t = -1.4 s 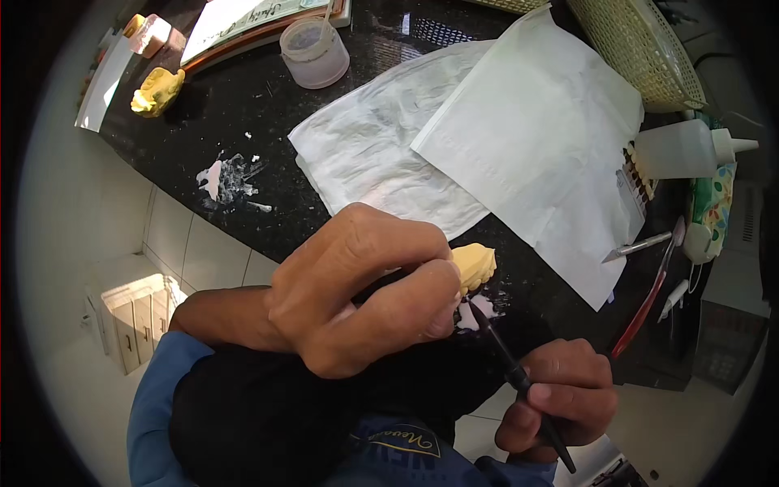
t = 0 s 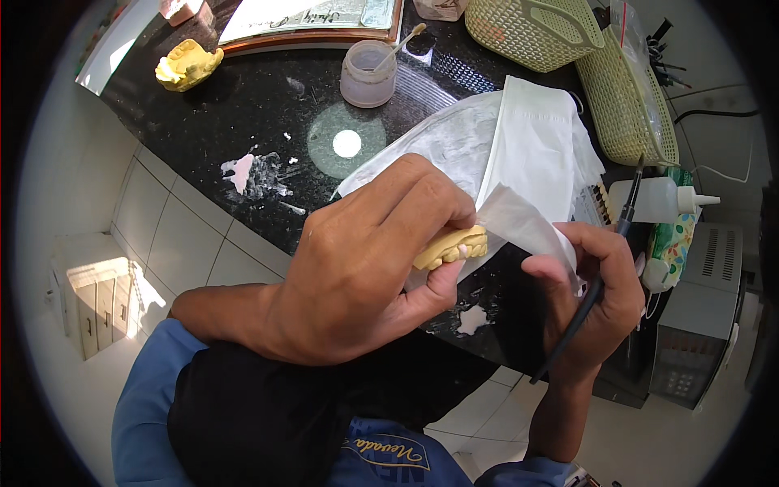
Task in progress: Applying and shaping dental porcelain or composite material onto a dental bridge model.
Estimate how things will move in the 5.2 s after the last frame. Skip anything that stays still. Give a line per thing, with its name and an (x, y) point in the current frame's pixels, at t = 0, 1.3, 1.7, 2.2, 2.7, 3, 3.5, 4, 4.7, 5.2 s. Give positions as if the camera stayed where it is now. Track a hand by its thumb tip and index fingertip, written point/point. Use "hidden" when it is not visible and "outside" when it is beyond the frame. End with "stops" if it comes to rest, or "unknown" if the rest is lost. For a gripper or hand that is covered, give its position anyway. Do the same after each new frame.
yellow dental arch model with porcelain tooth: (450, 247) (439, 260) (454, 254) (447, 251) (454, 249) (453, 243) (458, 249) (460, 251) (480, 260) (486, 261)
black fine-tipped brush: (593, 290) (550, 294) (587, 319) (563, 257) (597, 356) (555, 373) (535, 388) (531, 387) (519, 364) (516, 363)
white tissue sheet with torn edge: (536, 170) (517, 187) (535, 194) (511, 153) (501, 170) stops
left hand: (435, 260)/(459, 218) (457, 280)/(453, 221) (456, 270)/(459, 221) (438, 270)/(442, 218) (429, 263)/(452, 216) (420, 256)/(463, 216) (425, 256)/(472, 224) (433, 263)/(472, 228) (463, 277)/(471, 248) (470, 288)/(472, 250)
right hand: (522, 254)/(560, 235) (483, 294)/(486, 256) (549, 266)/(557, 233) (520, 214)/(528, 194) (578, 337)/(591, 301) (531, 357)/(540, 336) (505, 373)/(528, 361) (501, 376)/(525, 363) (509, 378)/(539, 362) (499, 375)/(531, 361)

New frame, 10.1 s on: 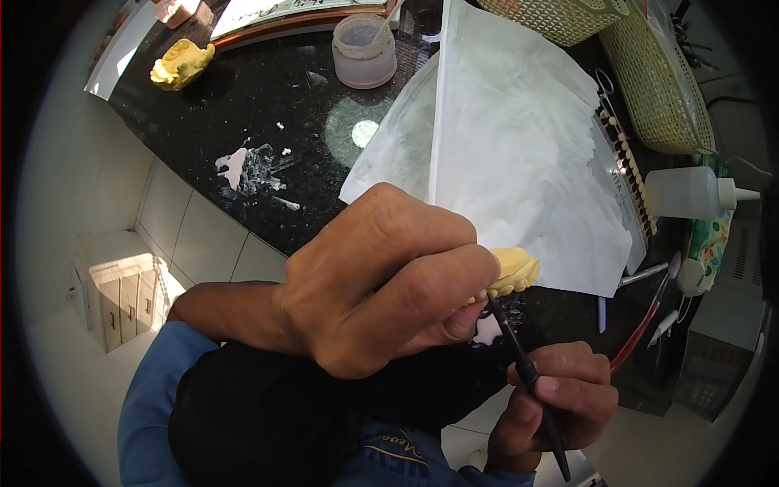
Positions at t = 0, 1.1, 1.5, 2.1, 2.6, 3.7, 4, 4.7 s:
yellow dental arch model with porcelain tooth: (508, 269) (484, 272) (470, 271) (444, 273) (426, 282) (476, 261) (502, 264) (539, 240)
black fine-tipped brush: (533, 386) (605, 393) (594, 297) (618, 315) (566, 311) (615, 260) (678, 312) (645, 275)
white tissue sheet with torn edge: (527, 155) (527, 155) (521, 139) (490, 153) (503, 154) (496, 132) (489, 119) (501, 136)
left hand: (496, 296)/(484, 256) (470, 279)/(475, 243) (463, 277)/(465, 238) (463, 281)/(465, 224) (469, 288)/(460, 211) (464, 285)/(457, 205) (483, 300)/(473, 193) (507, 244)/(507, 183)
right hand: (514, 401)/(550, 382) (602, 318)/(635, 301) (551, 258)/(563, 231) (536, 283)/(553, 244) (486, 307)/(490, 262) (581, 239)/(580, 177) (608, 276)/(637, 260) (559, 282)/(600, 228)

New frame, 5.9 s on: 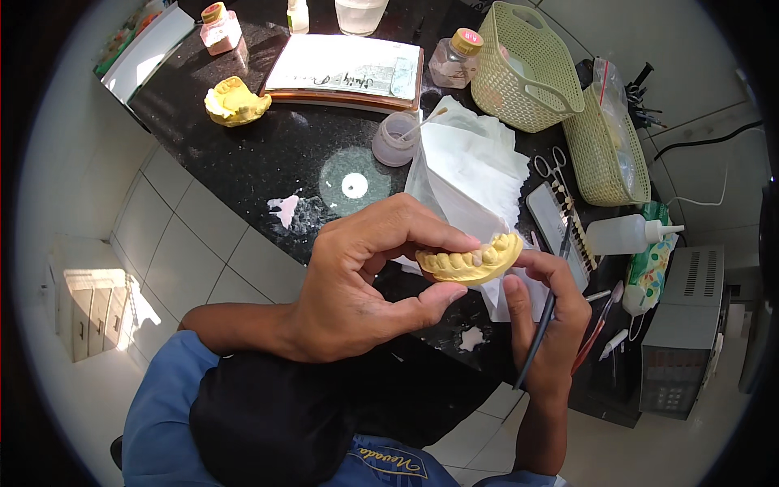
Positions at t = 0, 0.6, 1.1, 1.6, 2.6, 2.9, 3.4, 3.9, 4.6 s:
yellow dental arch model with porcelain tooth: (471, 263) (476, 286) (465, 296) (463, 310) (427, 320) (442, 322) (447, 315) stops
black fine-tipped brush: (550, 304) (570, 365) (530, 397) (532, 393) (528, 384) (528, 401) (527, 395) stops
white tissue sheet with torn edge: (472, 183) (472, 183) (472, 183) (472, 183) (464, 223) (463, 233) (462, 236) (477, 238) (477, 238)
left hand: (451, 296)/(469, 244) (453, 314)/(473, 271) (438, 315)/(456, 280) (432, 336)/(457, 293) (409, 338)/(418, 313) (423, 340)/(432, 309) (431, 334)/(438, 308) stops
right hand: (515, 274)/(530, 250) (564, 358)/(563, 328) (498, 383)/(516, 371) (502, 379)/(518, 370) (504, 360)/(512, 357) (502, 386)/(514, 377) (504, 378)/(516, 369) (498, 376)/(511, 368) (496, 380)/(511, 369)

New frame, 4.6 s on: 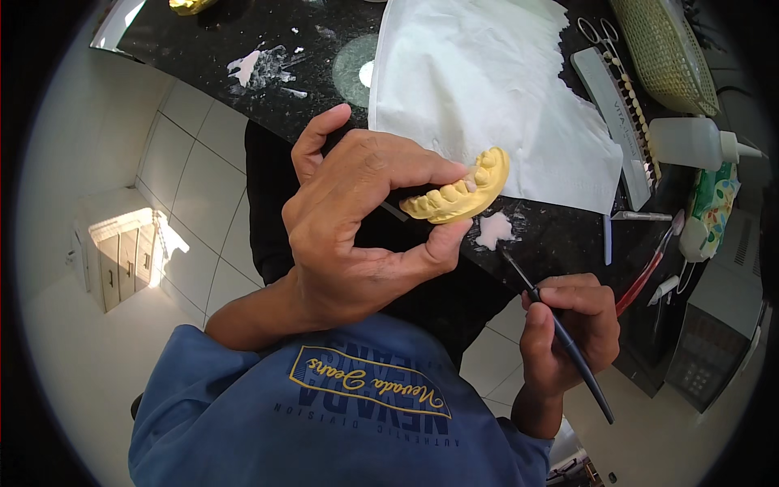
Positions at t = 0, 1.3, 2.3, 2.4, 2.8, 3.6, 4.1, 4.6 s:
yellow dental arch model with porcelain tooth: (463, 194) (524, 241) (475, 230) (458, 209) (466, 205) (471, 203) stops
black fine-tipped brush: (559, 330) (645, 269) (653, 339) (608, 327) (550, 320) (532, 322) stops
left hand: (439, 220)/(448, 170) (498, 283)/(522, 221) (473, 263)/(483, 177) (466, 238)/(463, 169) (487, 220)/(456, 178) (491, 225)/(445, 188) (499, 236)/(454, 192) (504, 238)/(450, 191)
right hand: (528, 303)/(549, 291) (597, 243)/(620, 228) (699, 390)/(665, 250) (627, 369)/(626, 272) (525, 341)/(569, 324) (507, 332)/(548, 327) (505, 331)/(546, 326) (507, 333)/(553, 327)

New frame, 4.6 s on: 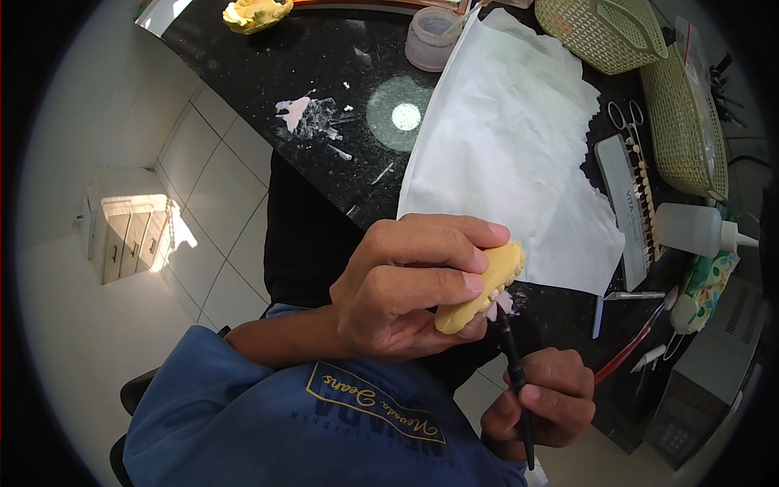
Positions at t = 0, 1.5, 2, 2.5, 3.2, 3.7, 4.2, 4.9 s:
left hand: (504, 312)/(467, 277) (501, 313)/(466, 278) (496, 313)/(468, 282) (493, 306)/(468, 282) (493, 310)/(467, 284) (494, 305)/(472, 283) (490, 300)/(469, 283) (488, 302)/(468, 281)
right hand: (494, 389)/(533, 390) (488, 392)/(530, 391) (489, 389)/(527, 388) (488, 394)/(526, 391) (492, 390)/(528, 387) (490, 390)/(525, 387) (484, 385)/(519, 384) (478, 380)/(516, 382)

